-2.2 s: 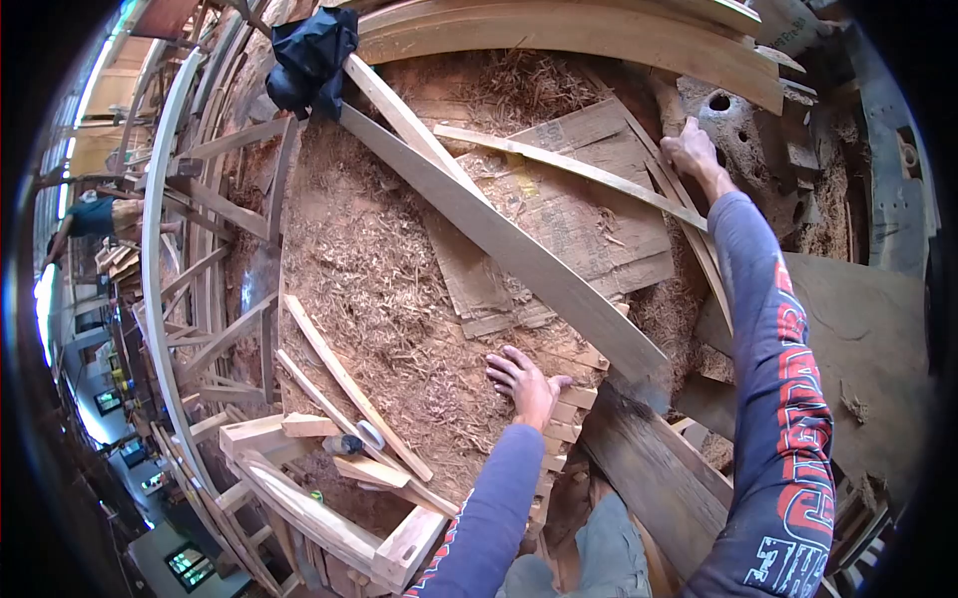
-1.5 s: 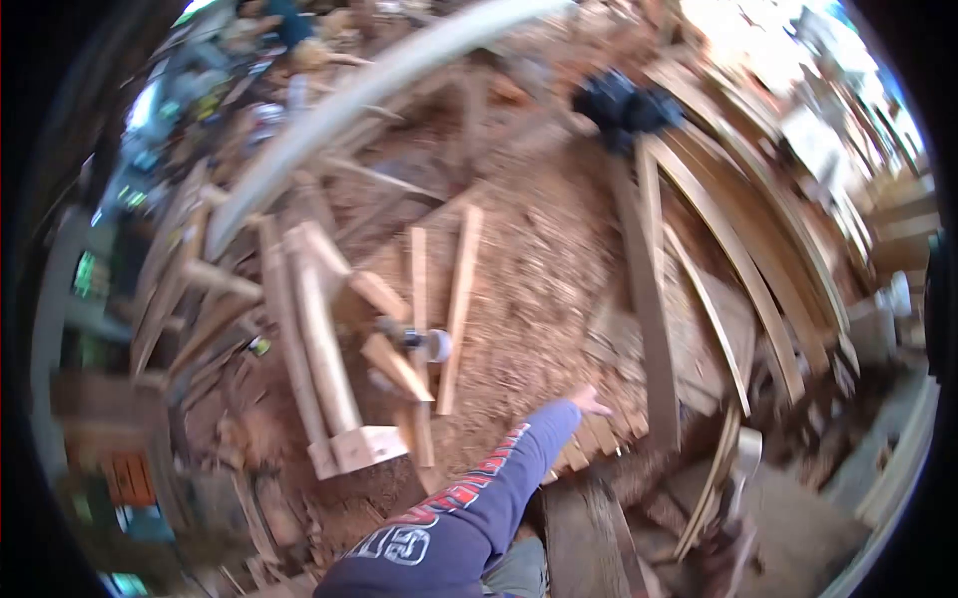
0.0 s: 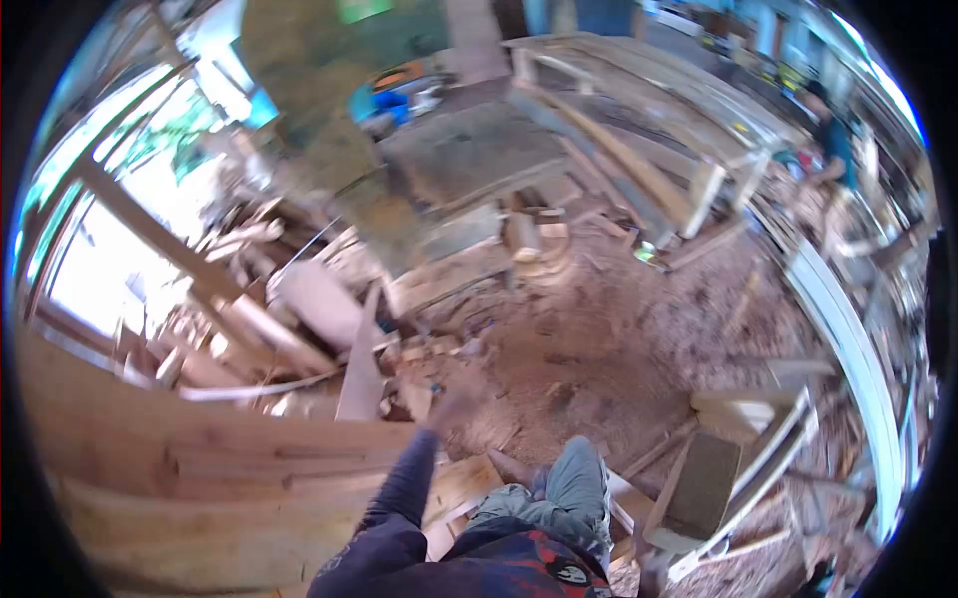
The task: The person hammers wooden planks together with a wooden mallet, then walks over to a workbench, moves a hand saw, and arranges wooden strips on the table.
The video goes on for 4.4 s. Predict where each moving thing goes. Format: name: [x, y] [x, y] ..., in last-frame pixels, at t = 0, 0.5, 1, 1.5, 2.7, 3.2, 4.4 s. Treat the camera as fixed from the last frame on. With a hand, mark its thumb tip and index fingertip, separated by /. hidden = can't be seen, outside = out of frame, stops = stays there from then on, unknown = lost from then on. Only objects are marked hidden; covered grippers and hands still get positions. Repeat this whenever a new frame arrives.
wooden mallet: [693, 501] [730, 429] [779, 346] [787, 294] [824, 322] [853, 314] [890, 407]
left hand: [483, 384]/[481, 374] [564, 378]/[556, 374] [674, 274]/[670, 274] [730, 198]/[727, 201] [796, 229]/[787, 244] [798, 238]/[787, 244] [851, 319]/[854, 308]
right hand: [633, 545]/[647, 526] [713, 452]/[727, 443] [766, 351]/[766, 358] [770, 280]/[766, 290] [816, 305]/[815, 321] [848, 307]/[846, 320] [889, 407]/[887, 418]

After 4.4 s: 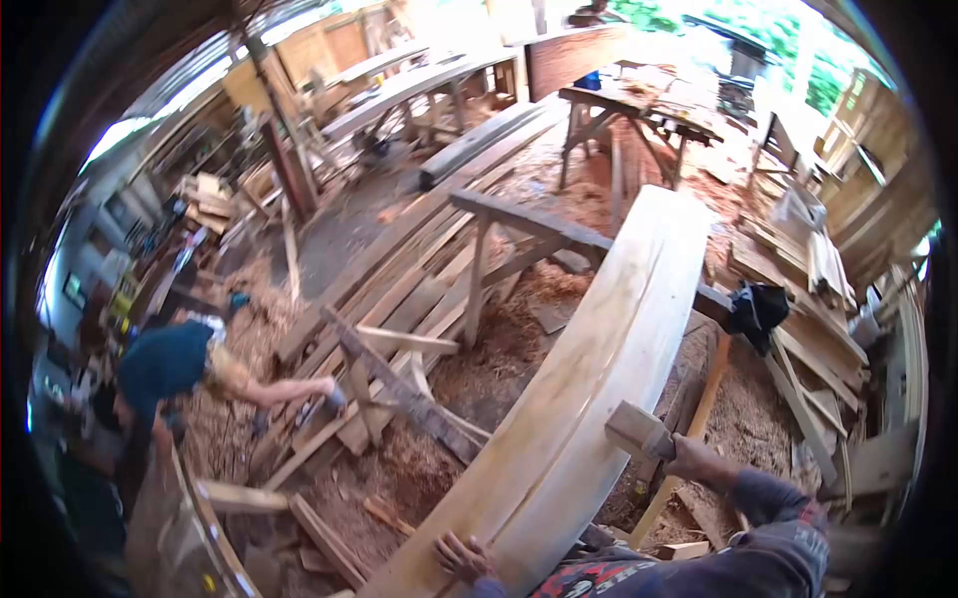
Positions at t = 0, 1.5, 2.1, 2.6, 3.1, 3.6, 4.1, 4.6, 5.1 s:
wooden mallet: [647, 437] [623, 407] [674, 295] [694, 263] [677, 247] [566, 219] [571, 243] [571, 246] [560, 257]
yellowish wooden plank: [551, 386] [551, 386] [598, 320] [606, 308] [595, 320] [596, 317] [589, 324] stops
left hand: [473, 536]/[449, 530] [460, 542]/[442, 539] [539, 331]/[526, 342] [536, 342]/[535, 369] [532, 339]/[536, 363] [532, 344]/[535, 365] [530, 347]/[538, 366] stops
right hand: [662, 468]/[668, 450] [655, 399]/[655, 386] [702, 299]/[698, 288] [718, 267]/[716, 261] [704, 241]/[696, 238] [582, 218]/[586, 220] [586, 229]/[589, 228] [577, 230]/[579, 233] [575, 245]/[580, 241]

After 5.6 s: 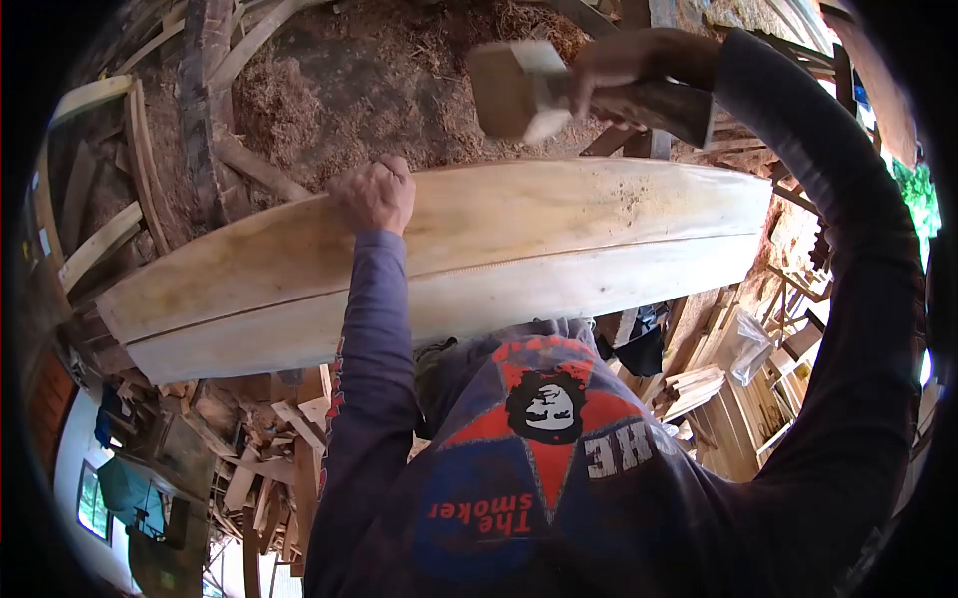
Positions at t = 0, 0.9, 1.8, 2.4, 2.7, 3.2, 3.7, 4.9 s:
wooden mallet: [546, 90] [556, 97] [730, 153] [672, 249] [507, 237] [249, 78] [233, 157] [221, 190]
yellowish wooden plank: [472, 214] [480, 223] [479, 223] [348, 236] [288, 239] [275, 237] [261, 242] [244, 264]
left hand: [382, 154]/[378, 178] [391, 161]/[387, 181] [443, 166]/[428, 176] [352, 171]/[351, 177] [142, 222]/[134, 215] [160, 223]/[167, 232] [162, 223]/[169, 235] [158, 236]/[167, 242]
right hand: [574, 115]/[593, 123] [580, 126]/[593, 135] [751, 222]/[743, 200] [690, 308]/[688, 282] [537, 333]/[552, 283] [303, 120]/[306, 91] [256, 181]/[265, 157] [234, 228]/[246, 201]

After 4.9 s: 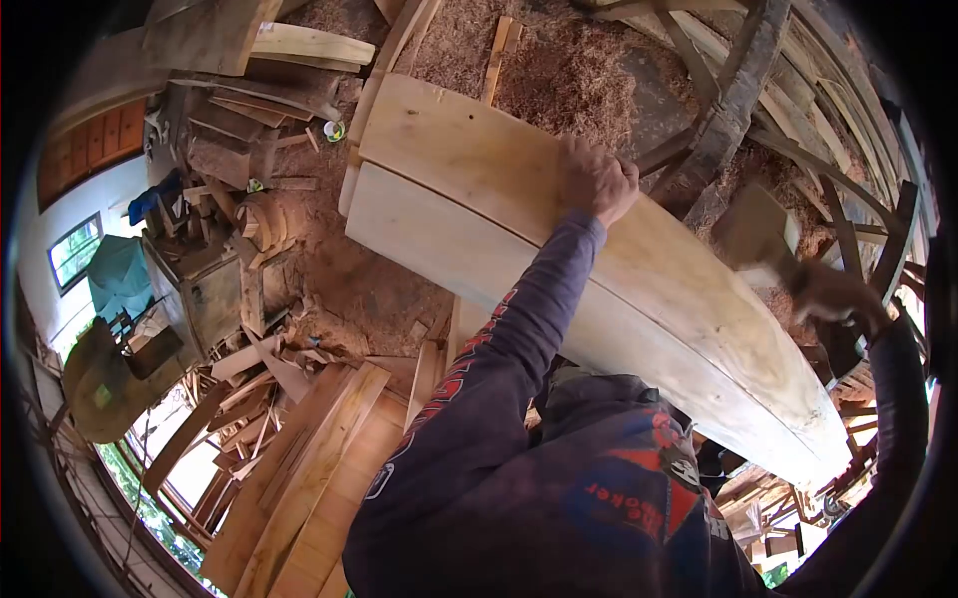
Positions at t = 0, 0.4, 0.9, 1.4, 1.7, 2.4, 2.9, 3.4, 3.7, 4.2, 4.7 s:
wooden mallet: [772, 254] [776, 260] [794, 270] [819, 406] [748, 468] [742, 451] [721, 400] [710, 418] [716, 418] [720, 405] [717, 406]
yellowish wooden plank: [636, 262] [656, 269] [683, 292] [699, 309] [703, 297] [676, 255] [676, 255] [676, 255] [676, 255] [713, 318] [705, 283]
left hand: [623, 159]/[606, 167] [628, 162]/[600, 165] [622, 162]/[601, 163] [609, 151]/[584, 157] [593, 162]/[568, 133] [636, 378]/[644, 354] [499, 242]/[482, 208] [501, 237]/[493, 206] [482, 164]/[471, 139] [538, 102]/[506, 110] [523, 97]/[522, 93]
right hand: [801, 317]/[793, 294] [793, 319]/[794, 306] [806, 327]/[810, 315] [789, 457]/[808, 440] [720, 504]/[733, 486] [721, 484]/[735, 469] [681, 437]/[693, 432] [672, 442]/[686, 422] [682, 453]/[696, 443] [682, 454]/[702, 449] [688, 455]/[709, 438]

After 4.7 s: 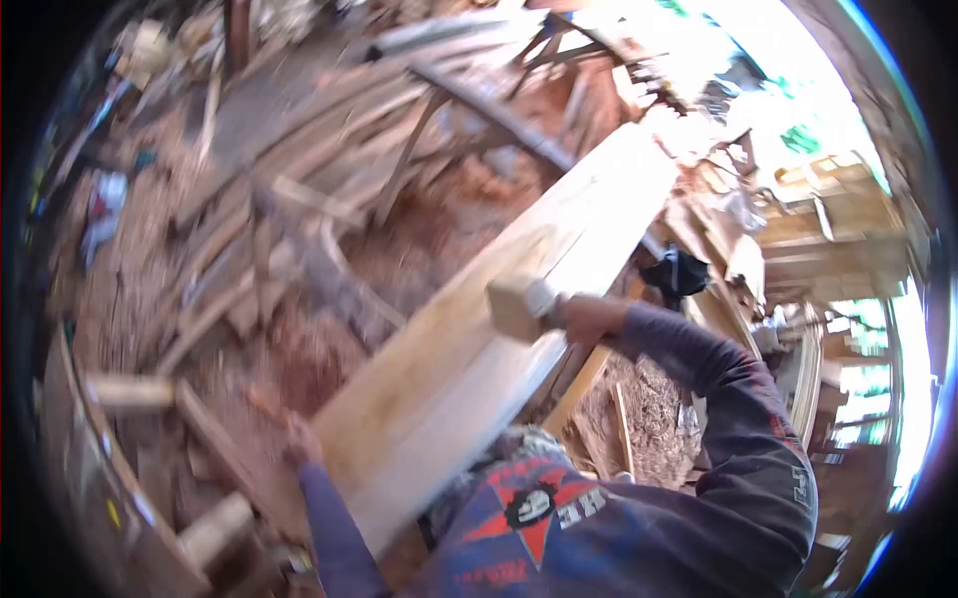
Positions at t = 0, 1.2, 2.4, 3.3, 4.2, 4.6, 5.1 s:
wooden mallet: [533, 309] [544, 429] [245, 372] [251, 430] [434, 517] [413, 538] [416, 530]
yellowish wooden plank: [464, 306] [460, 331] [393, 414] [392, 418] [406, 376] [424, 357] [424, 357]
left hand: [298, 416]/[298, 414] [253, 486]/[275, 482] [266, 488]/[273, 490] [266, 488]/[266, 488] [269, 500]/[266, 486] [279, 495]/[253, 451] [306, 506]/[285, 442]
right hand: [574, 332]/[565, 312] [572, 469]/[574, 441] [263, 376]/[273, 378] [266, 434]/[273, 429] [437, 561]/[457, 540] [408, 575]/[426, 559] [396, 565]/[426, 554]

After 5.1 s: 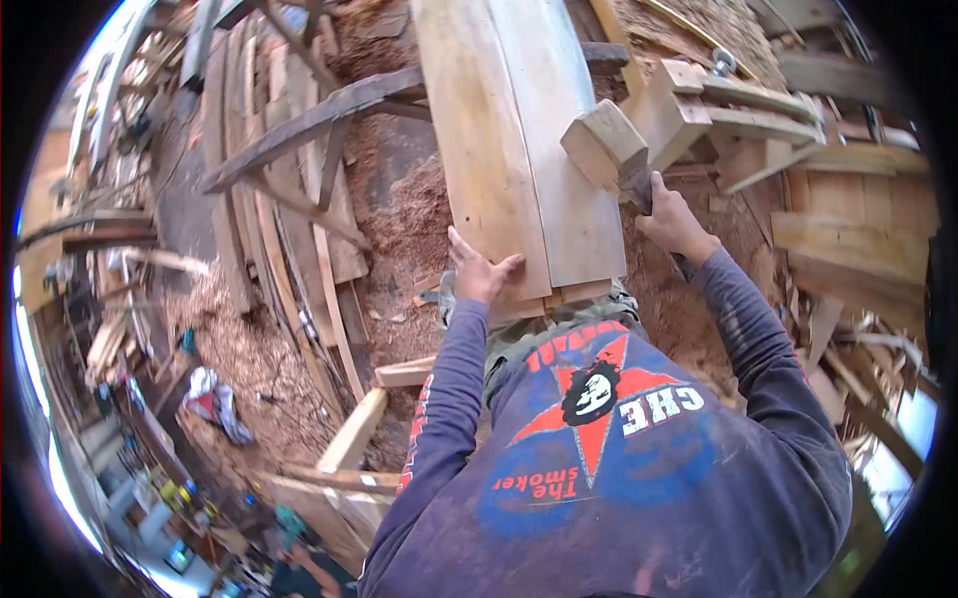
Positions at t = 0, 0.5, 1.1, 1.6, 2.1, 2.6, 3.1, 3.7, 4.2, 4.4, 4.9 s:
wooden mallet: [620, 161] [609, 356] [519, 448] [510, 388] [507, 411] [504, 415] [508, 443] [498, 376] [509, 410] [508, 367] [506, 360]
whitish wooden plank: [549, 90] [549, 90] [575, 127] [564, 106] [574, 106] [577, 110] [568, 102] stops
left hand: [522, 260]/[446, 230] [517, 278]/[548, 233] [618, 223]/[631, 222] [616, 210]/[613, 202] [615, 211]/[611, 203] [619, 215]/[607, 203] [612, 209]/[605, 202] stops
right hand: [644, 215]/[653, 181] [579, 390]/[582, 382] [495, 419]/[488, 416] [481, 389]/[477, 387] [485, 398]/[478, 395] [479, 398]/[476, 397] [493, 426]/[489, 421] [460, 377]/[453, 373] [478, 398]/[476, 397] [474, 380]/[471, 379] [472, 373]/[465, 370]

